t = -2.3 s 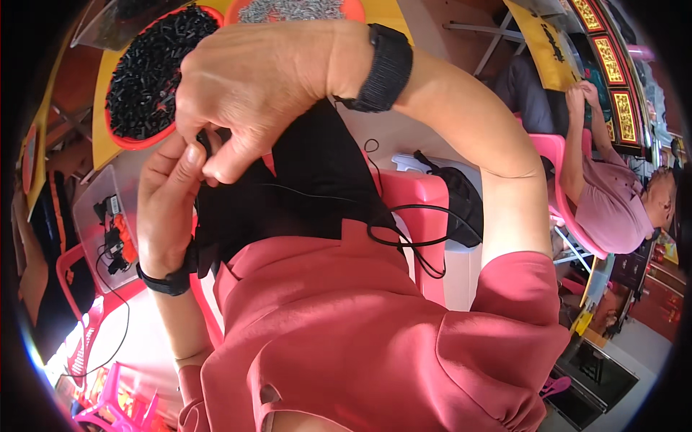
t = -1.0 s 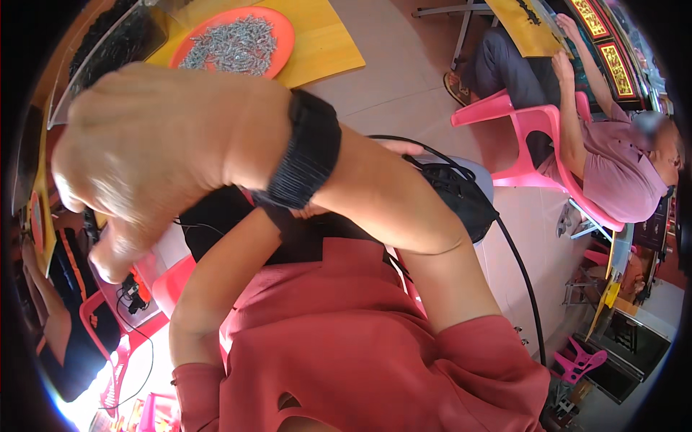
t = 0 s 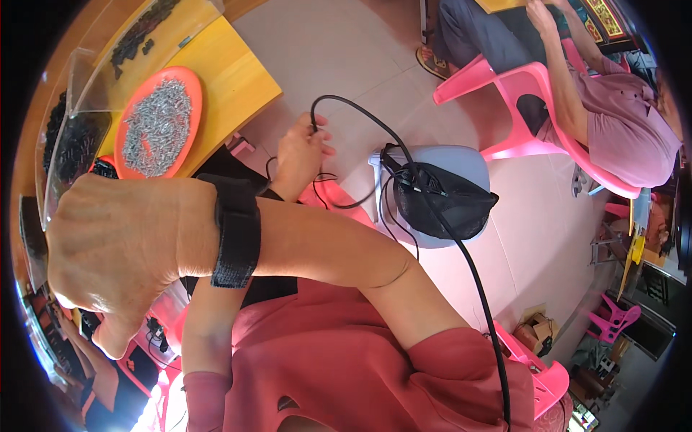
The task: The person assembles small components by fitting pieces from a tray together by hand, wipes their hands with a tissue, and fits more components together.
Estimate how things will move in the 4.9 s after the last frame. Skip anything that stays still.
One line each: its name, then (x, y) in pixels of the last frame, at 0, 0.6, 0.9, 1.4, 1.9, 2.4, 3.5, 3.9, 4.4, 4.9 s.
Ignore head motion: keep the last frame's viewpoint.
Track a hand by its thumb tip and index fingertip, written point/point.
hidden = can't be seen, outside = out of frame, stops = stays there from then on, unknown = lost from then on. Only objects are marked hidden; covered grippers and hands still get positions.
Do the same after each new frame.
orange plate of silver parts: (158, 124) (158, 124) (158, 124) (158, 124) (158, 124) (158, 124) (148, 127) (128, 154) stops
white tissue: hidden hidden hidden hidden hidden hidden (172, 194) (174, 252) (169, 263) (157, 285)
small black component: (91, 321) (87, 212) (97, 159) (86, 36) hidden hidden hidden hidden hidden hidden
left hand: (325, 138)/(325, 126) (296, 203)/(301, 168) (250, 273)/(254, 250) (148, 282)/(154, 268) (136, 269)/(144, 257) (126, 269)/(127, 264) (170, 223)/(166, 222) (160, 257)/(164, 255) (155, 270)/(151, 261) (141, 288)/(134, 274)
right hand: (123, 327)/(117, 274) (118, 324)/(112, 279) (93, 190)/(125, 163) unknown

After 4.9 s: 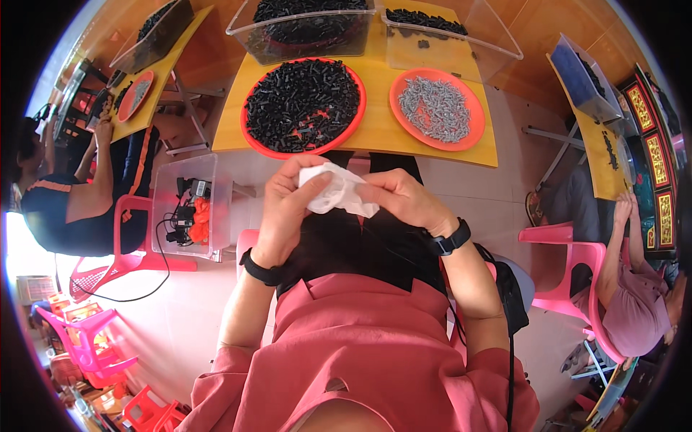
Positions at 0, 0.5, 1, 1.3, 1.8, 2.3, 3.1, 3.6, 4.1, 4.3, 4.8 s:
white tissue: (338, 189) (344, 174) (342, 175) (343, 162) (333, 185) (309, 260) (362, 369) (404, 368) (462, 361) (456, 360) (457, 205)
left hand: (325, 175)/(323, 160) (299, 177)/(311, 173) (329, 187)/(339, 181) (314, 183)/(333, 182) (286, 197)/(301, 185) (259, 178)/(262, 165) (266, 142)/(278, 152) (268, 142)/(279, 153) (274, 141)/(289, 153) stops
right hand: (356, 196)/(352, 199) (368, 170)/(354, 170) (357, 176)/(345, 180) (360, 172)/(346, 177) (375, 157)/(355, 146) (327, 279)/(299, 210) (359, 395)/(296, 373) (357, 384)/(305, 364) (457, 347)/(407, 358) (423, 356)/(382, 361) (462, 178)/(427, 197)

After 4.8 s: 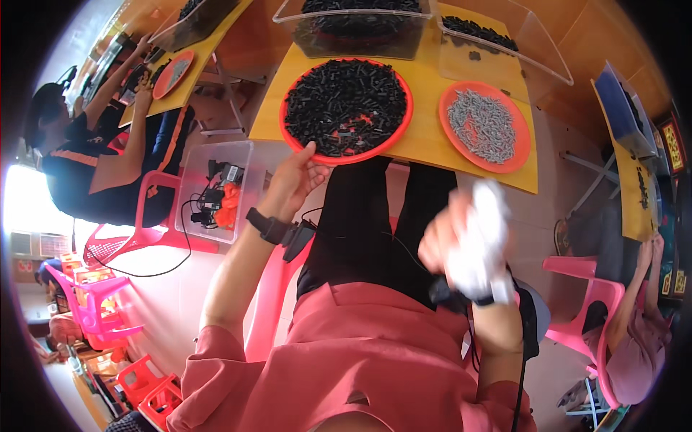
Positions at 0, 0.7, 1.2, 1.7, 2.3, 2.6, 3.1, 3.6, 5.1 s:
white tissue: (483, 240) (394, 137) (377, 143) (375, 152) hidden hidden hidden hidden hidden
left hand: (310, 142)/(319, 152) (288, 146)/(300, 150) (295, 141)/(306, 146) (297, 141)/(306, 146) (306, 136)/(314, 145) (306, 132)/(318, 147) (279, 155)/(353, 162) outside (387, 207)/(398, 216)
right hand: (493, 212)/(454, 225) (401, 136)/(394, 151) (387, 127)/(394, 117) (379, 154)/(388, 130) (361, 201)/(367, 172) (364, 206)/(371, 197) (371, 190)/(392, 205) (368, 197)/(391, 210) (420, 119)/(425, 115)

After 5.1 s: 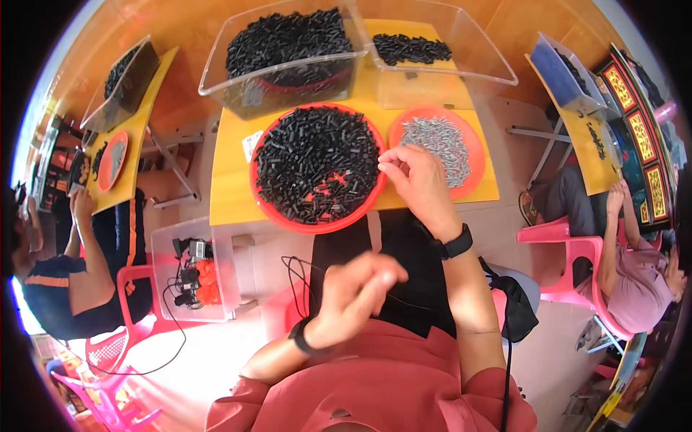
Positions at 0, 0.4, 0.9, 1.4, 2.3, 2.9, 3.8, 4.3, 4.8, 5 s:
small black component: hidden hidden hidden hidden (310, 213) (313, 212) (330, 222) (320, 215) (308, 209) (309, 209)
left hand: (388, 277)/(398, 279) (367, 243)/(376, 247) (323, 217)/(337, 226) (351, 227)/(365, 241) (296, 213)/(306, 202) (302, 213)/(311, 202) (320, 220)/(329, 208) (307, 216)/(318, 206) (294, 212)/(305, 201) (296, 211)/(307, 198)
right hand: (383, 165)/(386, 159) (355, 159)/(348, 153) (351, 145)/(344, 140) (344, 166)/(346, 159) (346, 198)/(350, 194) (345, 189)/(347, 186) (340, 231)/(336, 203) (377, 180)/(379, 175) (347, 191)/(350, 185) (342, 194)/(345, 193)

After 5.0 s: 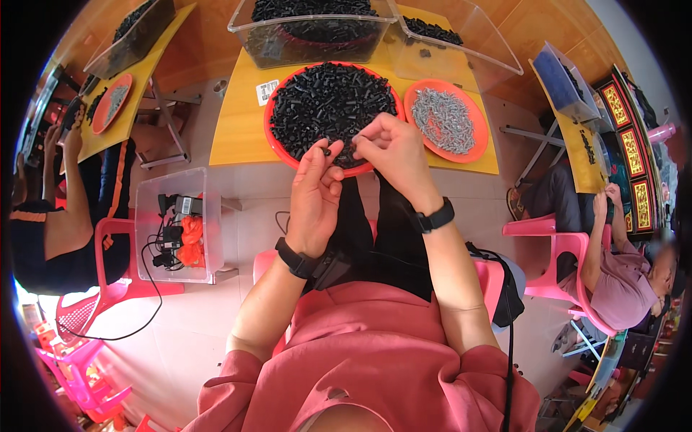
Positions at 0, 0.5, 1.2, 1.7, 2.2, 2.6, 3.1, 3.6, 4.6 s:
small black component: (325, 151) (346, 159) (358, 166) (378, 177) (389, 197) (385, 195) hidden hidden hidden
left hand: (313, 149)/(324, 141) (331, 155)/(339, 142) (347, 163)/(350, 152) (365, 169)/(379, 179) (382, 189)/(387, 209) (367, 171)/(386, 200) (353, 163)/(374, 191) (301, 160)/(314, 159) (324, 157)/(327, 149)
right hand: (361, 140)/(364, 140) (357, 168)/(362, 142) (359, 175)/(375, 142) (377, 193)/(380, 169) (386, 211)/(401, 196) (382, 205)/(398, 197) (411, 78)/(407, 83) (365, 145)/(363, 140) (349, 144)/(348, 145)

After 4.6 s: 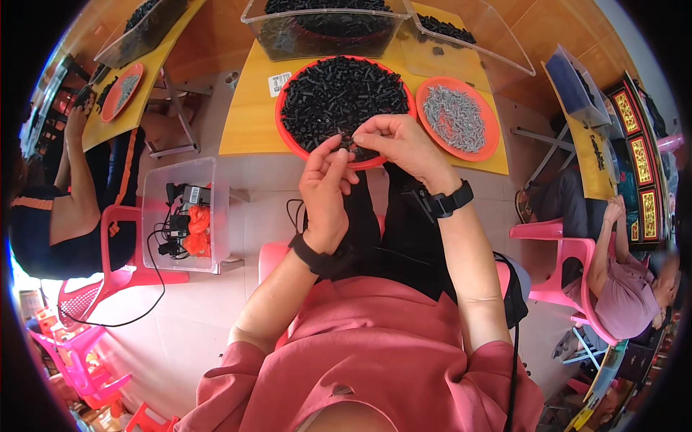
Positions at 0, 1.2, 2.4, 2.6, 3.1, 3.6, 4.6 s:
small black component: (346, 145) hidden (315, 141) (317, 141) (318, 142) (347, 140) (354, 146)
right hand: (360, 138)/(358, 138) (365, 137)/(375, 135) (362, 141)/(365, 136) (371, 134)/(373, 131) (354, 145)/(357, 141) (361, 140)/(361, 134) (361, 145)/(359, 153)

